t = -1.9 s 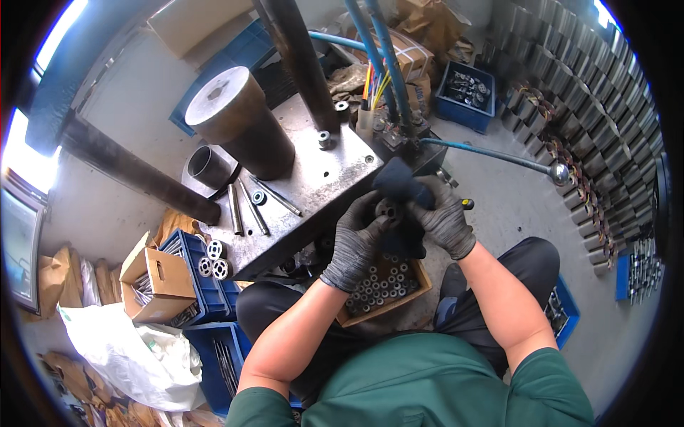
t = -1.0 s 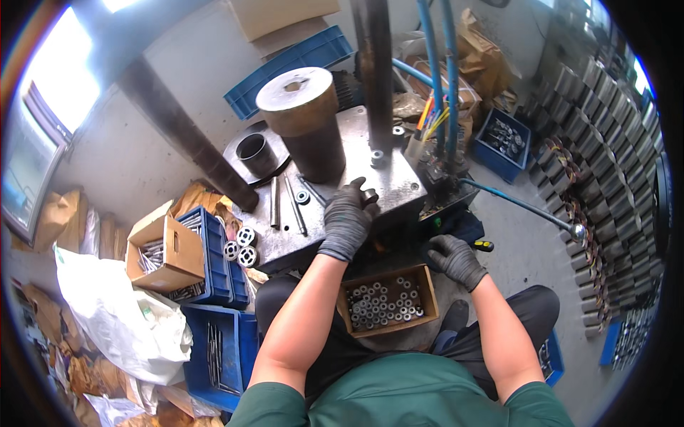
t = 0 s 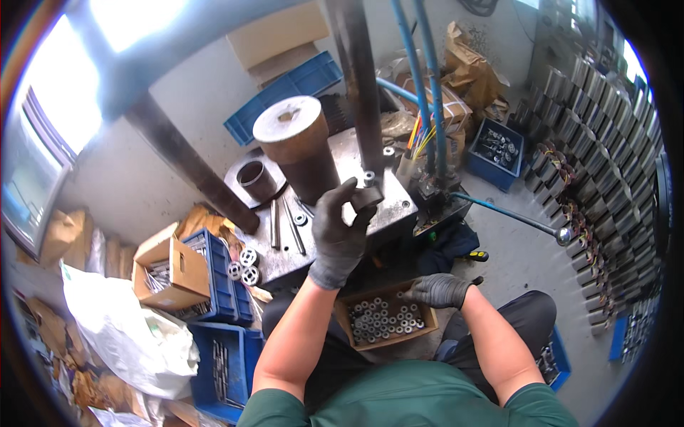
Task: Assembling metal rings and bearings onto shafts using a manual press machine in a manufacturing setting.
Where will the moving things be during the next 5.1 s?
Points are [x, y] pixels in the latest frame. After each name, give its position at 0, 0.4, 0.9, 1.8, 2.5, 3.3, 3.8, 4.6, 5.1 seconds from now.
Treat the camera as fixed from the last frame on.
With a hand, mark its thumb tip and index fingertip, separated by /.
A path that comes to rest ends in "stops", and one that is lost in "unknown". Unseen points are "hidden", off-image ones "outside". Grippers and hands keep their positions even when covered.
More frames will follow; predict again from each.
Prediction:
round metal rotor core with holes: [367, 197] [290, 111] stops
slim steel shaft: [293, 225] [293, 225] [293, 225] [287, 216] [332, 232] [394, 254] [407, 230] hidden hidden
small ball bearing: [389, 152] [389, 152] [389, 152] [389, 152] [388, 178] [399, 241] hidden hidden hidden
left hand: [370, 205]/[351, 181] [282, 108]/[277, 103] [258, 139]/[253, 135] [305, 243]/[294, 229] [347, 246]/[356, 241] [399, 287]/[401, 280] [402, 263]/[404, 249] [292, 170]/[296, 155] [298, 172]/[295, 158]
right hand: [408, 298]/[406, 295] [400, 300]/[396, 295] [400, 295]/[396, 291] [382, 220]/[380, 211] [390, 184]/[390, 178] [412, 224]/[404, 223] [411, 233]/[404, 207] [320, 195]/[320, 191] [345, 171]/[337, 162]

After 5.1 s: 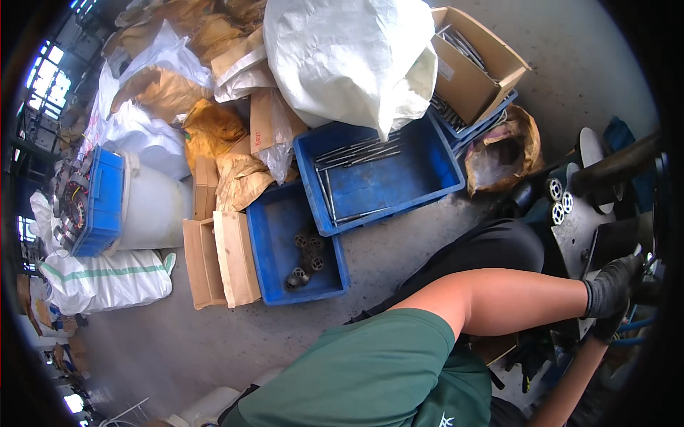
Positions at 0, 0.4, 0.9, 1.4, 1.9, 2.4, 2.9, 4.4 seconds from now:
slim steel shaft: hidden [607, 313] [583, 328] [596, 303] [607, 274] [652, 211] [649, 198] hidden
steel pressing tube: hidden hidden hidden [607, 368] [635, 230] hidden hidden hidden
blue press lever with ball knob: [571, 394] [571, 394] [571, 394] [571, 394] [571, 398] [599, 376] [597, 378] [566, 394]
small ball bearing: hidden hidden [586, 334] [586, 344] [612, 256] hidden hidden hidden
left hand: [637, 266]/[642, 258] [599, 327]/[608, 309] [579, 333]/[580, 322] [567, 343]/[574, 340] [611, 277]/[623, 243] unknown

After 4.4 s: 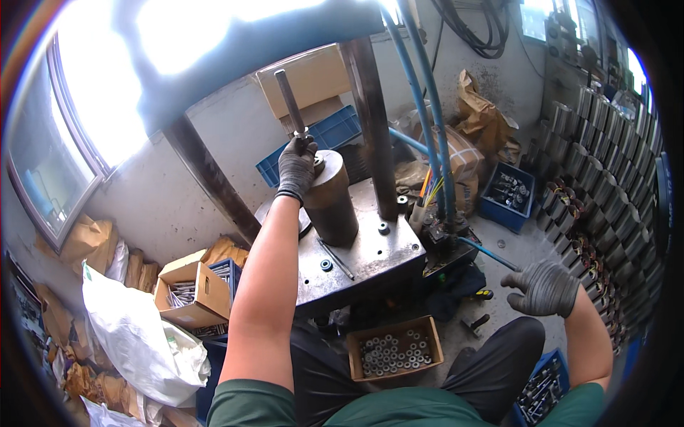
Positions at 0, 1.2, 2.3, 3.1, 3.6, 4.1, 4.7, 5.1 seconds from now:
blue press lever with ball knob: [495, 256] [496, 264] [498, 275] [497, 261] [499, 265] [501, 264] [498, 227] [485, 200]
left hand: [313, 144]/[314, 138] [315, 145]/[313, 135] [298, 131]/[305, 129] [300, 136]/[308, 133] [299, 139]/[309, 136] [300, 139]/[311, 138] [296, 137]/[306, 134] [284, 140]/[289, 133]
right hand: [515, 300]/[509, 284] [522, 308]/[520, 300] [513, 329]/[517, 322] [521, 299]/[517, 292] [522, 307]/[516, 299] [523, 302]/[517, 295] [520, 187]/[517, 181] [473, 128]/[487, 130]

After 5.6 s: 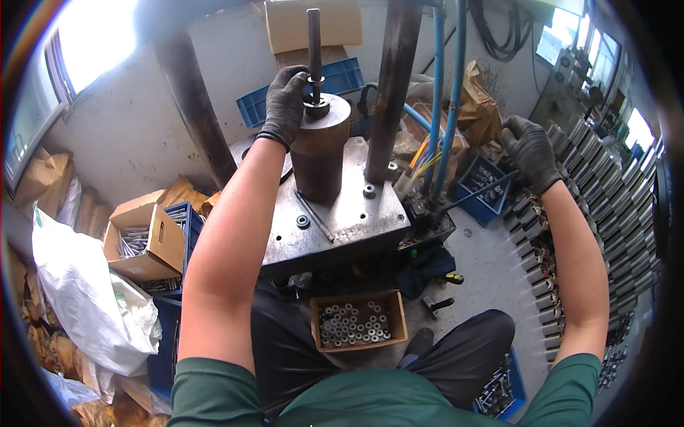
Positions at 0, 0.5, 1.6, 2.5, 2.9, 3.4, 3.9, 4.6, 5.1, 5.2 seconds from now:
round metal rotor core with holes: [316, 108] hidden hidden [308, 88] [318, 90] [320, 88] [321, 88] [327, 87] stops
slim steel shaft: [316, 93] hidden hidden [324, 96] [330, 102] stops
steel pressing tube: [314, 44] [322, 43] [328, 44] [250, 71] [267, 58] [295, 39] [292, 37] [313, 26] stops
blue press lever with ball knob: [483, 189] [495, 243] [495, 243] [495, 243] [495, 243] [478, 234] [489, 197] [479, 233] [474, 250] [474, 256]
small ball bearing: [302, 222] [302, 222] hidden [334, 103] [337, 104] [325, 111] [328, 112] stops
left hand: [306, 73]/[309, 68] [330, 76]/[326, 78] [336, 75]/[328, 79] [293, 67]/[295, 76] [309, 66]/[308, 73] [324, 59]/[319, 66] [321, 56]/[315, 62] [329, 53]/[323, 61] [334, 54]/[328, 62] [335, 52]/[329, 61]
right hand: [506, 130]/[509, 129] [478, 278]/[474, 268] [305, 224]/[309, 217] [333, 112]/[342, 104] [335, 111]/[343, 103] [494, 251]/[503, 238] [511, 139]/[520, 123] [511, 242]/[509, 223] [497, 298]/[499, 292] [495, 309]/[498, 304]

